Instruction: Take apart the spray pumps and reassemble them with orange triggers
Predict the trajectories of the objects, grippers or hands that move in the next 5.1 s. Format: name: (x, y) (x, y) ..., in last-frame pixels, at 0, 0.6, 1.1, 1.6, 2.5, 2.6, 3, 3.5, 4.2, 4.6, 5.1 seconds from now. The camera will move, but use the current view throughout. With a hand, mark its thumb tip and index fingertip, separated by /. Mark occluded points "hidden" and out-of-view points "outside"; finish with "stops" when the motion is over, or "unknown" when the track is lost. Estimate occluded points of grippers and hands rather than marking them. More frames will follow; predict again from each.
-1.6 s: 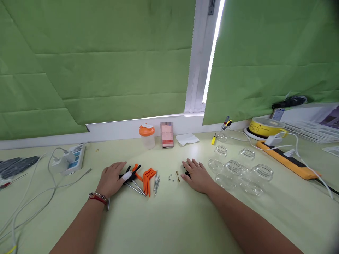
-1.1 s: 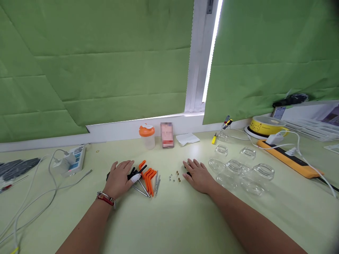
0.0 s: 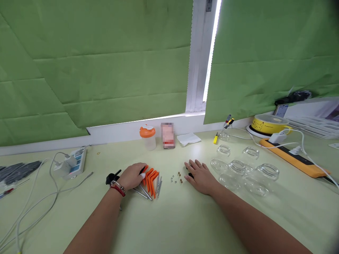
black spray pump with metal tube: (140, 179) (139, 185) (144, 184) (151, 184) (157, 184) hidden hidden hidden hidden hidden hidden
black spray pump with metal tube: hidden (132, 187) (135, 187) (142, 187) (137, 180) stops
bunch of orange triggers: (151, 179) (151, 180) (155, 179) (161, 178) (165, 177) (166, 177) (163, 175) (165, 188) (159, 173) (162, 176) (160, 174)
bunch of thin metal springs: (158, 186) (158, 186) (158, 186) (158, 186) (158, 186) (158, 186) (158, 186) (170, 184) (169, 184) (168, 181) (168, 181)
left hand: (144, 173)/(148, 169) (133, 178)/(129, 166) (141, 185)/(139, 171) (148, 186)/(146, 171) (160, 185)/(161, 167) (165, 186)/(171, 171) (164, 188)/(170, 181) (166, 186)/(170, 179) (165, 190)/(170, 189) (165, 190)/(168, 182) (166, 193)/(165, 182)

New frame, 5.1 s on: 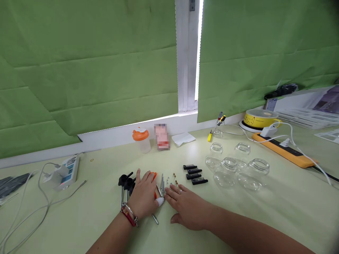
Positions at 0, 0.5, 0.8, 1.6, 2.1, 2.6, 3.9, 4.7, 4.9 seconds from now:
bunch of thin metal springs: (162, 185) (162, 185) (162, 185) (162, 185) (162, 185) (163, 184) (171, 182) (175, 181) (174, 180)
left hand: (161, 197)/(160, 186) (159, 193)/(159, 187) (159, 193)/(159, 184) (154, 185)/(164, 181) (152, 185)/(160, 181) (156, 185)/(161, 184) (168, 183)/(169, 184) (176, 185)/(175, 180) (176, 184)/(174, 179)
right hand: (170, 224)/(163, 196) (170, 223)/(163, 197) (170, 223)/(163, 196) (170, 223)/(163, 197) (171, 221)/(163, 195) (172, 223)/(166, 194) (178, 231)/(173, 197) (181, 233)/(175, 198) (181, 232)/(175, 198)

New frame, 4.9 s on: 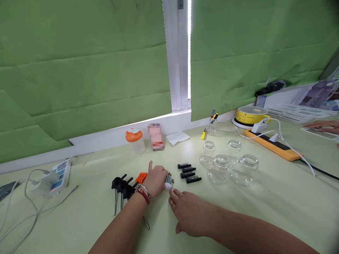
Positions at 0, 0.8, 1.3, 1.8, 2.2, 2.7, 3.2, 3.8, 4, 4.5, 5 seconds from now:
black spray pump with metal tube: hidden hidden hidden hidden hidden (136, 200) (145, 194) (149, 196) stops
black spray pump with metal tube: (122, 188) (122, 188) (122, 188) (122, 188) (122, 188) (126, 194) (137, 192) (131, 204) stops
black spray pump with metal tube: (116, 186) (116, 186) (116, 186) (116, 186) (116, 186) (121, 190) (131, 181) (125, 188) stops
bunch of orange triggers: (141, 178) (141, 178) (141, 178) (141, 178) (141, 178) (145, 181) (148, 180) (148, 184) stops
left hand: (170, 184)/(169, 179) (166, 179)/(173, 178) (163, 181)/(173, 179) (162, 180)/(173, 178) (162, 184)/(168, 182) (130, 188)/(123, 174) (139, 184)/(135, 172) (120, 203)/(117, 191) (119, 209)/(116, 195) (131, 217)/(120, 197) (139, 215)/(142, 203)
right hand: (175, 232)/(170, 199) (175, 232)/(169, 199) (174, 233)/(169, 200) (174, 233)/(169, 198) (174, 234)/(168, 199) (175, 234)/(168, 200) (174, 234)/(168, 202) (183, 249)/(173, 209) (183, 251)/(173, 211) (183, 247)/(174, 213) (188, 224)/(181, 221)

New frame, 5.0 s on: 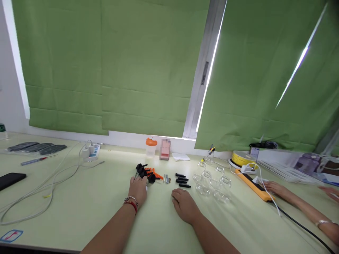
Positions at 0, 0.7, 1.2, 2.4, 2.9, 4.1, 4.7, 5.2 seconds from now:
black spray pump with metal tube: (151, 180) (162, 192) (160, 191) (152, 192) stops
left hand: (144, 187)/(147, 182) (154, 191)/(157, 188) (162, 187)/(164, 184) (153, 197)/(153, 192) (154, 198)/(154, 192) stops
right hand: (175, 200)/(170, 199) (166, 189)/(167, 180) (163, 186)/(161, 193) (173, 186)/(171, 188) (173, 187)/(171, 188) (174, 194)/(174, 192) stops

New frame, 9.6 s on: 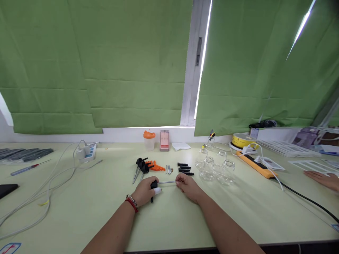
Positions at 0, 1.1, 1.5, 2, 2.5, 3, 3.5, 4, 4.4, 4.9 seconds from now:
black spray pump with metal tube: (156, 184) (156, 184) (156, 184) (156, 184) (156, 184) (156, 184) (156, 184) (156, 185) (155, 184) (113, 174)
left hand: (160, 189)/(159, 186) (160, 189)/(158, 186) (160, 189)/(158, 186) (160, 189)/(158, 186) (159, 189)/(159, 186) (160, 189)/(158, 186) (160, 190)/(159, 186) (160, 190)/(159, 186) (160, 189)/(158, 185) (117, 174)/(113, 171)

